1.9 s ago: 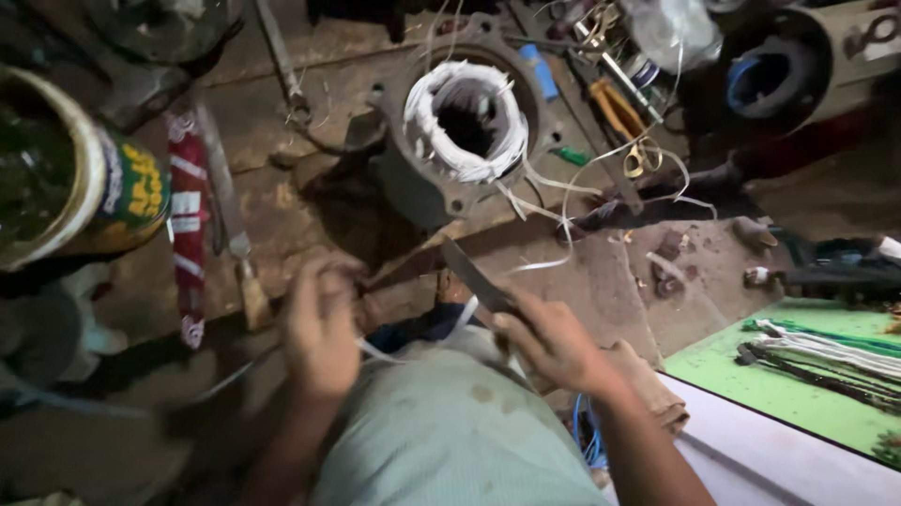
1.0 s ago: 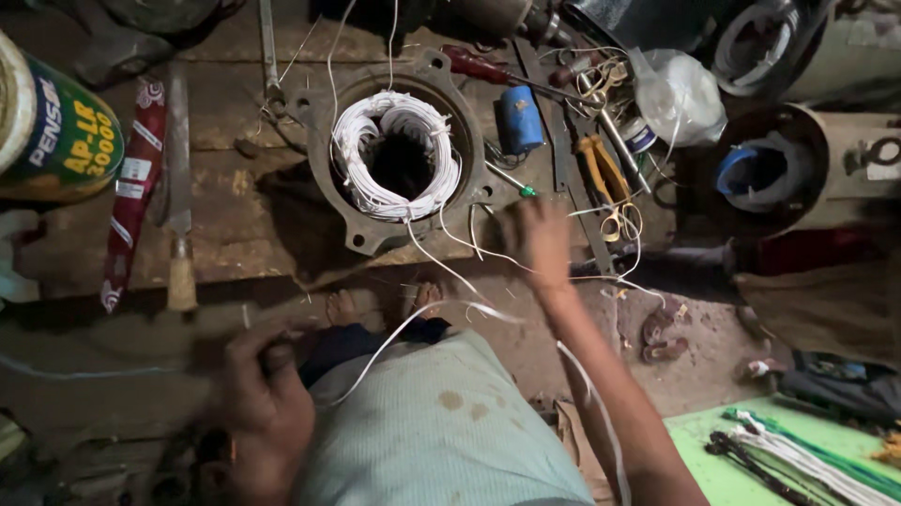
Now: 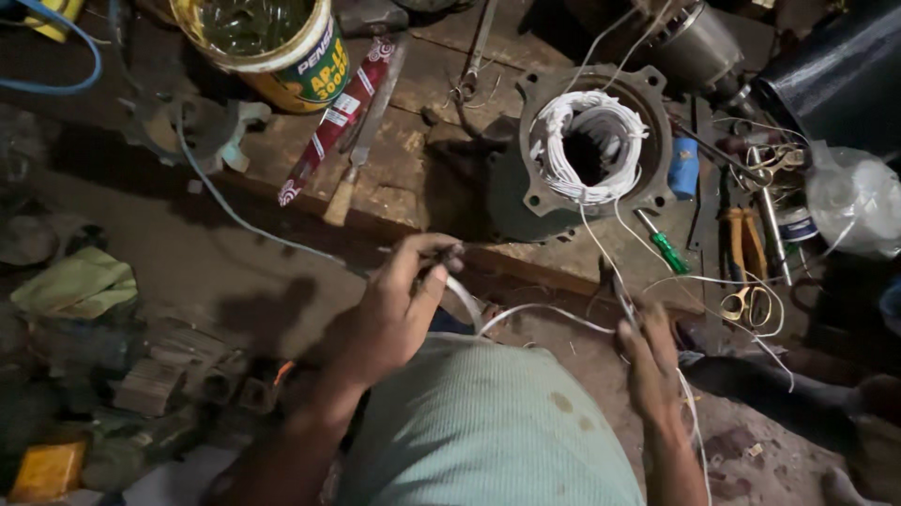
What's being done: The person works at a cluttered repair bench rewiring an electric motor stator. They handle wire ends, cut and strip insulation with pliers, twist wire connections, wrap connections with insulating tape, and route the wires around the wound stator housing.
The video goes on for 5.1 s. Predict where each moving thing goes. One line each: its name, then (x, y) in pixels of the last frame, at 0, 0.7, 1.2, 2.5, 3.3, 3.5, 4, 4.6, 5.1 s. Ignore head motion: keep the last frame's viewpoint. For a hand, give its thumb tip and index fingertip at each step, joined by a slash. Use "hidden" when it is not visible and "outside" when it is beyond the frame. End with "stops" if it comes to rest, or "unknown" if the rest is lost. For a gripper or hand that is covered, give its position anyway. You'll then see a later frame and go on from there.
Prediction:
grey three-core cable: (289, 245) (207, 234) (162, 227) (209, 198) (214, 217) (202, 205) (218, 197) (284, 202) (276, 211)
small metal wire cutters: (625, 306) (427, 255) (388, 227) (433, 259) (447, 279) (482, 271) (503, 296) (533, 305) (604, 302)
left hand: (443, 268)/(450, 243) (405, 236)/(419, 248) (386, 228)/(399, 230) (428, 265)/(395, 250) (423, 235)/(395, 242) (391, 220)/(408, 216) (426, 291)/(435, 294) (477, 322)/(479, 307) (487, 301)/(466, 298)
right hand: (620, 328)/(621, 303) (436, 295)/(434, 292) (410, 269)/(429, 253) (424, 307)/(439, 261) (449, 319)/(465, 281) (480, 315)/(506, 275) (504, 332)/(516, 323) (530, 337)/(538, 333) (595, 316)/(608, 293)

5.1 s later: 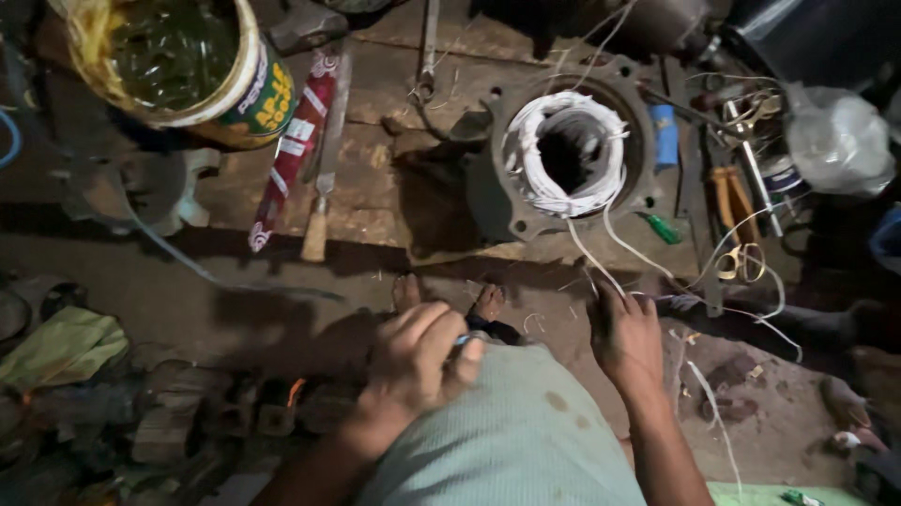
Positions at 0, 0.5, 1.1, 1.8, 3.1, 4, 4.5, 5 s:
grey three-core cable: (239, 288) (257, 292) (208, 284) (174, 289) (193, 335) (163, 338) (150, 346) (160, 332)
flat metal knife: (691, 183) (691, 183) hidden hidden (572, 461) (503, 443) (512, 443) (515, 445)
small metal wire cutters: (597, 298) (602, 241) hidden hidden (602, 242) stops
left hand: (479, 337)/(457, 334) (437, 316)/(434, 319) (299, 305)/(313, 301) (393, 323)/(371, 310) (417, 393)/(430, 389) (412, 384)/(407, 373) (428, 388)/(423, 372) (426, 389)/(428, 375)
right hand: (590, 307)/(600, 282) (585, 241)/(601, 219) (513, 50)/(503, 30) (485, 51)/(473, 31) (605, 484)/(583, 440) outside/(558, 462) outside/(563, 467) outside/(564, 464)

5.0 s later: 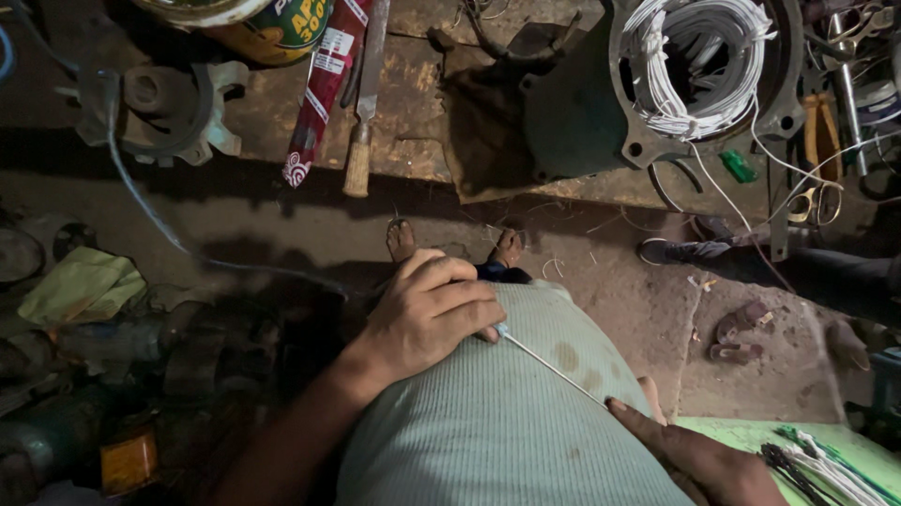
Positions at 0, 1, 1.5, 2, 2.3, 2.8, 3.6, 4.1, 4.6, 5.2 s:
grey three-core cable: (211, 261) (190, 297) (185, 300) (180, 289) (160, 285) (217, 242) (187, 260) (185, 289) (194, 289) (285, 312)
flat metal knife: (577, 385) (579, 371) (577, 370) (567, 357) (560, 317) (565, 269) (477, 253) (504, 260) (526, 238) (794, 96)
left hand: (496, 328)/(499, 314) (499, 323)/(497, 314) (505, 337)/(500, 321) (502, 310)/(505, 306) (483, 269)/(501, 265) (537, 209)/(545, 222) (454, 194)/(454, 213) (533, 289)/(494, 250) (522, 238)/(510, 225) (536, 290)/(533, 268)
right hand: (645, 465)/(621, 404) (637, 417)/(615, 407) (649, 470)/(631, 398) (627, 426)/(603, 374) (622, 374)/(598, 342) (601, 300)/(562, 292) (534, 300)/(513, 262) (566, 323)/(533, 289) (581, 297)/(557, 273) (782, 121)/(803, 98)

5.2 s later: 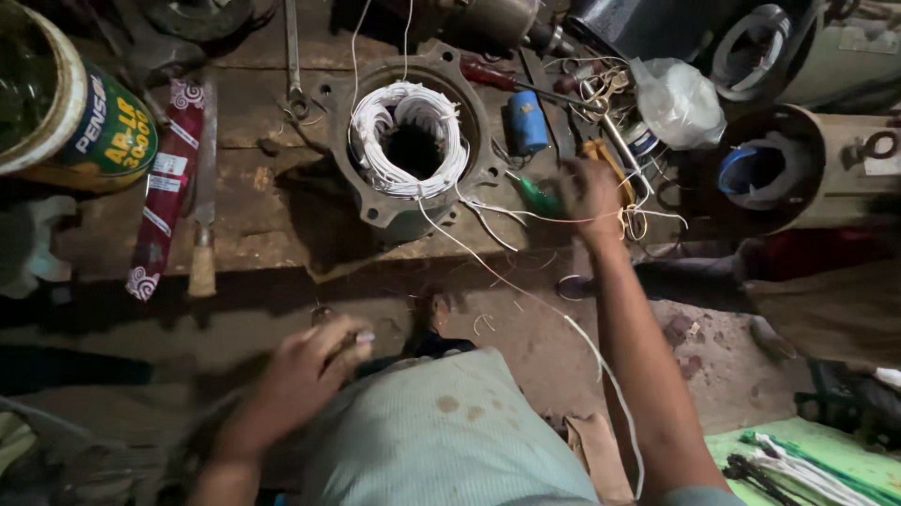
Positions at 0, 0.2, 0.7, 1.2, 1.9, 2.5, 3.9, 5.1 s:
grey three-core cable: (70, 429) (58, 419) (98, 386) (8, 384) outside outside outside (12, 336)
yellow-handled pliers: (601, 155) (596, 155) (635, 127) (666, 294) (414, 380) (373, 379) (335, 299) (304, 285)
left hand: (366, 351)/(365, 331) (332, 297)/(325, 299) (302, 251)/(336, 267) (310, 275)/(345, 283) (214, 327)/(294, 275) (254, 338)/(283, 268) (329, 166)/(321, 160) (288, 165)/(298, 156)
right hand: (557, 168)/(567, 149) (576, 162)/(609, 145) (634, 127)/(632, 124) (661, 280)/(653, 285) (398, 407)/(417, 397) (346, 410)/(366, 377) (308, 328)/(318, 312) (277, 310)/(288, 294)

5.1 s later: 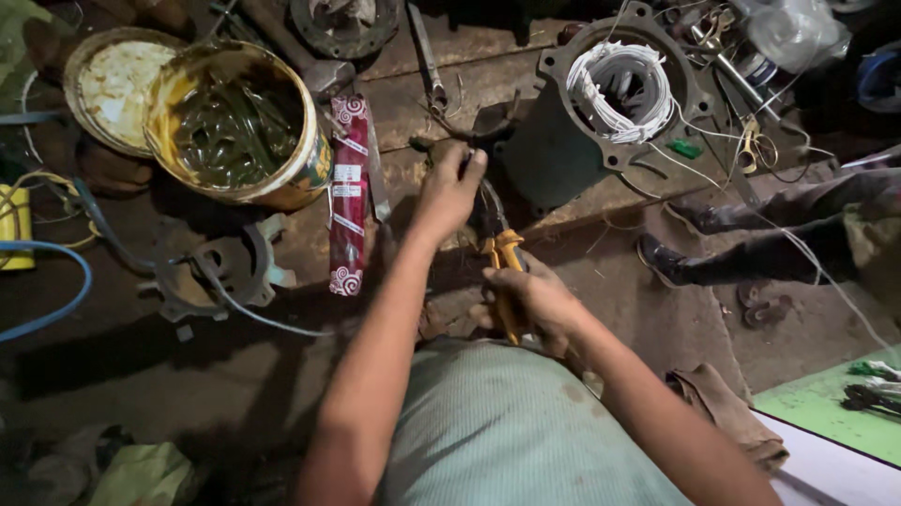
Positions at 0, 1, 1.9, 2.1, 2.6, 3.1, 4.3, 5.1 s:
grey three-core cable: (289, 329) (279, 336) (282, 331) (285, 326) (276, 333) (271, 322) (330, 313) (418, 331)
yellow-handled pliers: (503, 250) (453, 260) (497, 287) (480, 274) (455, 289) (466, 341) (580, 309) (652, 258)
left hand: (489, 141)/(475, 137) (443, 132)/(426, 134) (433, 86)/(474, 128) (424, 65)/(437, 122) (379, 37)/(398, 89) (354, 1)/(367, 52) (356, 54)/(348, 62) (547, 236)/(539, 225)
right hand: (490, 274)/(488, 262) (436, 285)/(435, 286) (485, 316)/(477, 289) (469, 308)/(464, 288) (435, 325)/(433, 314) (460, 394)/(450, 339) (593, 358)/(589, 280) (655, 295)/(636, 241)

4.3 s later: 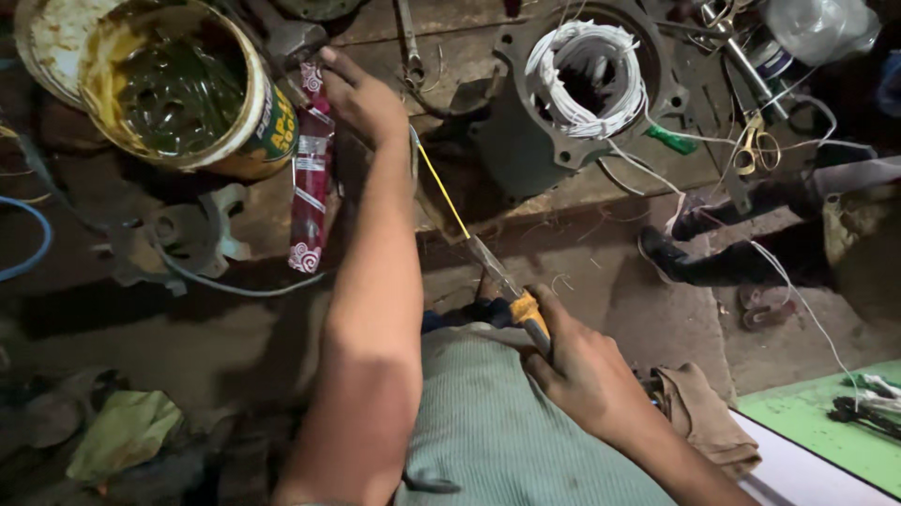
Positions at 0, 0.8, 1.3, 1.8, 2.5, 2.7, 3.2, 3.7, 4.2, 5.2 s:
grey three-core cable: (268, 292) (323, 327) (335, 364) (338, 347) (211, 361) (224, 362) (204, 357) (196, 351) (214, 330) (199, 315)
yellow-handled pliers: (525, 309) (606, 263) (595, 306) (588, 310) (564, 312) (558, 321) (505, 343) (503, 343) (523, 349) (557, 382)
left hand: (293, 18)/(298, 25) (476, 236)/(472, 222) (485, 286)/(494, 267) (489, 267)/(508, 252) (254, 167)/(293, 166) (376, 219)/(409, 217) (396, 262)/(418, 252) (374, 243)/(406, 238) (416, 269)/(419, 257) (303, 57)/(328, 59)
right hand: (530, 361)/(540, 279) (603, 302)/(592, 244) (593, 337)/(576, 269) (600, 334)/(595, 265) (555, 343)/(564, 281) (544, 354)/(557, 293) (508, 383)/(495, 353) (499, 376)/(499, 346) (534, 389)/(519, 345) (540, 410)/(545, 369)

